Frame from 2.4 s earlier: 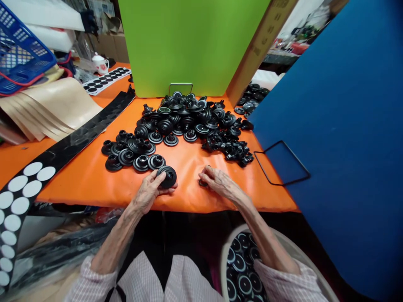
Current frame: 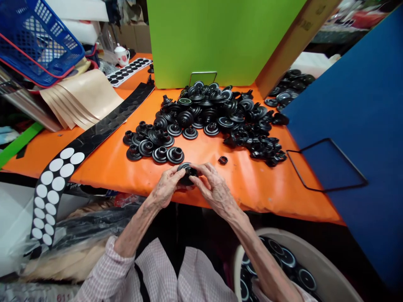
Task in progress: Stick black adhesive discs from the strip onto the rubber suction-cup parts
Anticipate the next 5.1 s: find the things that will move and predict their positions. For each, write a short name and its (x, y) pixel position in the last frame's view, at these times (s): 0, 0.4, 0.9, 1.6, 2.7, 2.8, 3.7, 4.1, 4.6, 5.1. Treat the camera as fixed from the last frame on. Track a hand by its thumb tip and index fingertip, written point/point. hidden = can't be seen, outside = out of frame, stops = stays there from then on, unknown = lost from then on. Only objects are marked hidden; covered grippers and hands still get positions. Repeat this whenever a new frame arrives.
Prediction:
black suction cup: (186, 174) (187, 174) (164, 136) (179, 137) stops
black suction cup: (190, 133) (190, 133) (188, 132) (194, 141) (189, 173) (189, 172) (189, 172) (185, 174) (186, 173) (194, 153)
small black ring nut: (223, 160) (223, 160) (223, 160) (223, 160) (199, 175) (199, 175) hidden hidden hidden hidden
left hand: (190, 171)/(194, 169) (190, 169)/(194, 168) (168, 134)/(167, 131) (188, 159)/(187, 157) (193, 170)/(191, 168) (193, 170)/(192, 168) (191, 172)/(194, 170) (187, 171)/(191, 167) (189, 170)/(191, 167) (164, 126)/(163, 123)
right hand: (190, 177)/(189, 168) (192, 175)/(191, 171) (190, 130)/(189, 128) (195, 138)/(193, 138) (198, 179)/(195, 170) (196, 179)/(193, 170) (194, 174)/(195, 176) (192, 177)/(186, 167) (190, 175)/(189, 170) (198, 148)/(199, 149)

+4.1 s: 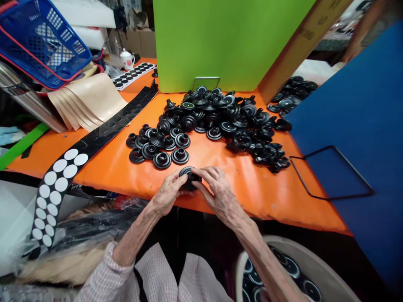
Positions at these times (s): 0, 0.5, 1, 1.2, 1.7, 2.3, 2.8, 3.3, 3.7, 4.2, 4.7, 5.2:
black suction cup: (189, 178) (190, 176) (198, 157) stops
black suction cup: hidden hidden hidden (167, 123) (164, 121) (181, 175) (190, 179) (190, 178) (193, 179) (187, 179) (186, 179) (181, 150)
small black ring nut: hidden hidden hidden hidden (261, 160) (228, 173) (204, 179) (200, 181) hidden hidden hidden hidden
left hand: (192, 175)/(195, 171) (193, 174)/(195, 171) (168, 129)/(167, 126) (168, 127)/(163, 118) (167, 122)/(164, 115) (180, 165)/(182, 168) (196, 176)/(194, 173) (200, 180)/(196, 173) (199, 185)/(198, 176) (191, 174)/(195, 171) (189, 172)/(193, 170) (173, 126)/(172, 126)
right hand: (196, 181)/(190, 171) (194, 179)/(193, 174) (202, 152)/(203, 153) (205, 152)/(205, 147) (256, 162)/(257, 158) (225, 176)/(224, 168) (202, 185)/(202, 176) (202, 189)/(198, 173) (198, 182)/(197, 178) (196, 184)/(189, 169) (190, 179)/(188, 171) (183, 146)/(184, 144)

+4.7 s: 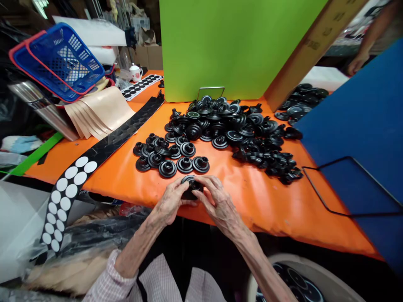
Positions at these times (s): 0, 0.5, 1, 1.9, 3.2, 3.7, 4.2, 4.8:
black suction cup: (190, 188) (185, 159) (179, 156) (179, 156) (179, 156) (179, 156) (179, 156) hidden
black suction cup: hidden hidden (183, 134) (191, 192) (196, 190) (192, 195) (192, 193) (192, 149)
small black ring nut: hidden hidden hidden (222, 193) hidden (198, 192) (198, 191) hidden
left hand: (193, 182)/(197, 180) (177, 136)/(177, 135) (186, 132)/(183, 132) (196, 192)/(192, 184) (199, 189)/(201, 185) (194, 184)/(198, 187) (194, 184)/(198, 187) (175, 133)/(170, 131)
right hand: (194, 189)/(192, 181) (187, 155)/(188, 153) (255, 161)/(252, 155) (222, 196)/(219, 189) (202, 191)/(200, 194) (197, 196)/(189, 186) (193, 194)/(190, 186) (195, 146)/(195, 143)

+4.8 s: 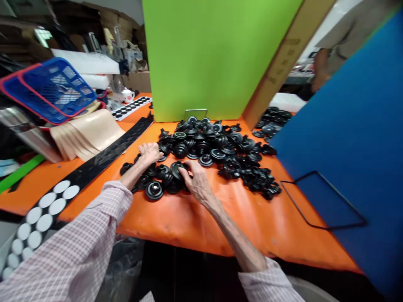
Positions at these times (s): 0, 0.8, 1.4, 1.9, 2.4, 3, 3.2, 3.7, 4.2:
black suction cup: (160, 152) (164, 169) (184, 217) (184, 218) (185, 219) (182, 216) (182, 218) (198, 190) (200, 178)
small black ring nut: hidden (230, 190) (201, 223) hidden hidden hidden hidden hidden hidden
left hand: (162, 154)/(158, 151) (166, 165)/(164, 165) (185, 221)/(182, 213) (191, 225)/(186, 214) (191, 227)/(188, 217) (183, 215)/(188, 212) (184, 213)/(189, 210) (172, 171)/(175, 173) (164, 151)/(161, 149)
right hand: (181, 168)/(181, 164) (229, 189)/(228, 194) (203, 226)/(200, 217) (192, 233)/(188, 216) (190, 225)/(189, 223) (184, 223)/(180, 213) (183, 220)/(185, 212) (203, 187)/(203, 187) (235, 172)/(230, 168)

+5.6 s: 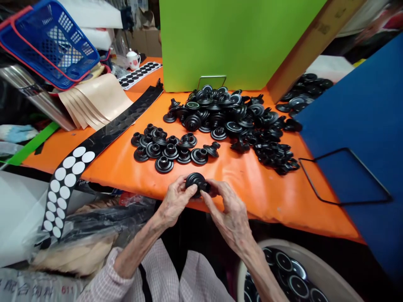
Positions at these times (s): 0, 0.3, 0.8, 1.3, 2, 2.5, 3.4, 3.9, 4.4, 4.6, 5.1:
black suction cup: (195, 184) (195, 183) (195, 184) (194, 184) (193, 184) (186, 149) hidden hidden hidden hidden hidden
black suction cup: hidden hidden hidden hidden hidden hidden (194, 122) (215, 131) (206, 174) (201, 177) (200, 178)
left hand: (201, 184)/(199, 177) (203, 187)/(200, 176) (201, 191)/(199, 179) (198, 190)/(198, 179) (196, 180)/(199, 178) (188, 143)/(189, 143) (197, 126)/(194, 115) (216, 132)/(210, 124) (208, 175)/(203, 167) (202, 180)/(200, 168) (197, 186)/(202, 169)
right hand: (205, 191)/(204, 181) (206, 192)/(205, 177) (200, 188)/(201, 184) (199, 187)/(198, 184) (194, 187)/(193, 179) (208, 165)/(207, 158) (249, 151)/(247, 151) (249, 152)/(243, 145) (216, 170)/(207, 163) (210, 171)/(201, 166) (206, 172)/(201, 164)

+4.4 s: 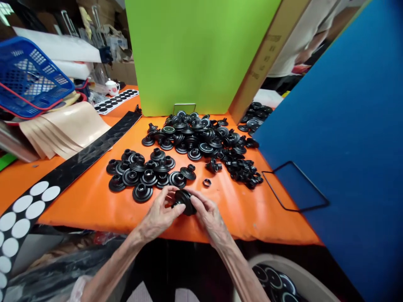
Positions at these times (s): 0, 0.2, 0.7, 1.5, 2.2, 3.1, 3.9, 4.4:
black suction cup: (183, 201) (178, 205) (177, 207) (164, 211) (162, 210) (170, 212) (165, 216) (167, 212)
black suction cup: hidden hidden (183, 202) (217, 183) (216, 195) stops
small black ring nut: (207, 182) (207, 182) (207, 182) (204, 179) (186, 206) hidden (172, 213) (173, 209)
left hand: (184, 203)/(180, 193) (179, 209)/(177, 195) (174, 215)/(177, 197) (161, 200)/(165, 202) (165, 209)/(168, 206) (176, 220)/(176, 206) (167, 208)/(174, 205) (169, 204)/(175, 203)
right hand: (190, 197)/(183, 189) (185, 198)/(178, 193) (181, 200)/(177, 190) (207, 182)/(205, 183) (185, 210)/(181, 200) (176, 215)/(175, 208) (168, 217)/(165, 209) (172, 212)/(173, 209)

